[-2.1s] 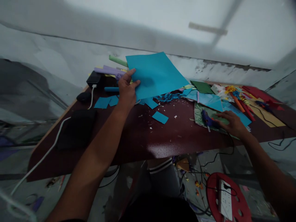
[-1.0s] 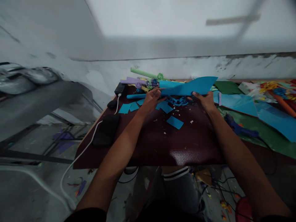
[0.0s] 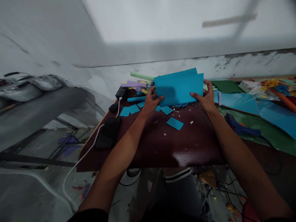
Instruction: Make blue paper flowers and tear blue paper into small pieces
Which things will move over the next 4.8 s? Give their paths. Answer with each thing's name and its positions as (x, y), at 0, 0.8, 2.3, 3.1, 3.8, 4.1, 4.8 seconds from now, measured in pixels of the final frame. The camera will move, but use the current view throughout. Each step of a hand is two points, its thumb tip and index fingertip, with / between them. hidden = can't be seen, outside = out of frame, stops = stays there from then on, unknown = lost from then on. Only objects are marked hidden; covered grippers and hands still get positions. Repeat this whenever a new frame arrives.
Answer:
large blue paper sheet: (179, 88) (179, 95) (179, 102) (181, 104) (181, 110) (180, 103) (180, 102)
left hand: (164, 96)/(158, 87) (165, 96)/(165, 96) (164, 95)/(163, 92) (165, 96)/(164, 93) (168, 98)/(165, 86) (162, 90)/(161, 87) (159, 88)/(158, 85)
right hand: (192, 94)/(200, 82) (194, 91)/(199, 96) (197, 89)/(200, 95) (198, 88)/(199, 85) (169, 100)/(176, 98) (172, 83)/(181, 89) (187, 84)/(190, 91)

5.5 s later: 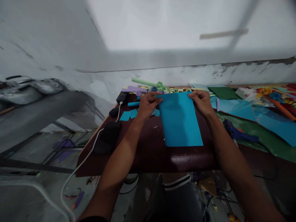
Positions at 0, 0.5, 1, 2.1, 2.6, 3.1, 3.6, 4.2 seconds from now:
large blue paper sheet: (180, 119) (181, 119) (178, 114) (177, 106) (178, 103) (181, 99) (183, 96) (185, 95)
left hand: (163, 98)/(161, 95) (165, 100)/(163, 96) (162, 96)/(158, 95) (164, 101)/(161, 98) (167, 103)/(164, 102) (168, 107)/(165, 105) (169, 109)/(166, 106) (167, 111)/(165, 107)
right hand: (187, 93)/(191, 100) (187, 94)/(192, 101) (182, 102)/(193, 106) unknown

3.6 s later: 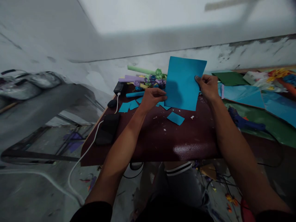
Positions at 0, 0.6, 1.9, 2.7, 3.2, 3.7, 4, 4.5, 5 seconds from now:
large blue paper sheet: (185, 83) (186, 81) (175, 72) (171, 62) (169, 68) (175, 64) (187, 67) (192, 67) (178, 65)
left hand: (168, 98)/(166, 95) (167, 100)/(165, 96) (165, 97)/(160, 96) (172, 94)/(165, 96) (155, 86)/(151, 87) (166, 94)/(164, 93) (173, 96)/(171, 96) (173, 97)/(170, 98) (168, 94)/(165, 96)
right hand: (197, 76)/(200, 85) (199, 74)/(202, 85) (185, 89)/(187, 94) (172, 91)/(180, 100) (183, 90)/(189, 95) (194, 77)/(196, 82) (171, 96)/(176, 100) (172, 94)/(179, 100) (194, 75)/(198, 83)

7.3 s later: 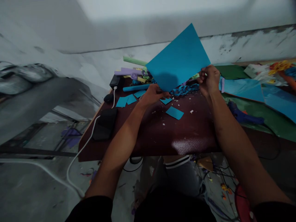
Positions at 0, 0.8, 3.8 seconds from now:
large blue paper sheet: (179, 61) (178, 76) (170, 70)
left hand: (172, 94)/(169, 94) (173, 93)/(170, 94) (159, 81)/(157, 83)
right hand: (203, 62)/(206, 73) (172, 89)/(182, 91) (192, 73)/(194, 77)

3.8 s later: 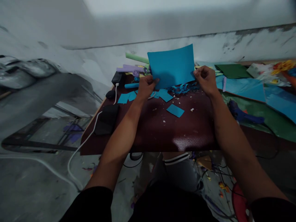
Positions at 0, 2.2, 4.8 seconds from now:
large blue paper sheet: (172, 67) (170, 68) (176, 80)
left hand: (160, 78)/(159, 81) (159, 76)/(152, 84) (172, 44)/(169, 42)
right hand: (194, 71)/(196, 75) (188, 70)/(192, 76) (175, 38)/(174, 42)

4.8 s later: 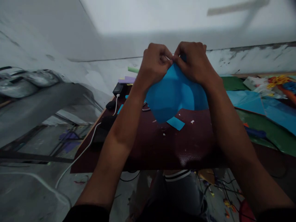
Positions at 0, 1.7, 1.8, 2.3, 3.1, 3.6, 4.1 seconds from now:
large blue paper sheet: (176, 94) (172, 99) (173, 94) (176, 82) (168, 82) (167, 84) (173, 80)
right hand: (175, 58)/(174, 60) (176, 53)/(180, 53) (175, 52)/(181, 55) (184, 64)/(187, 63) (192, 64)/(195, 66) (185, 82)/(196, 82) (195, 64)/(198, 63)

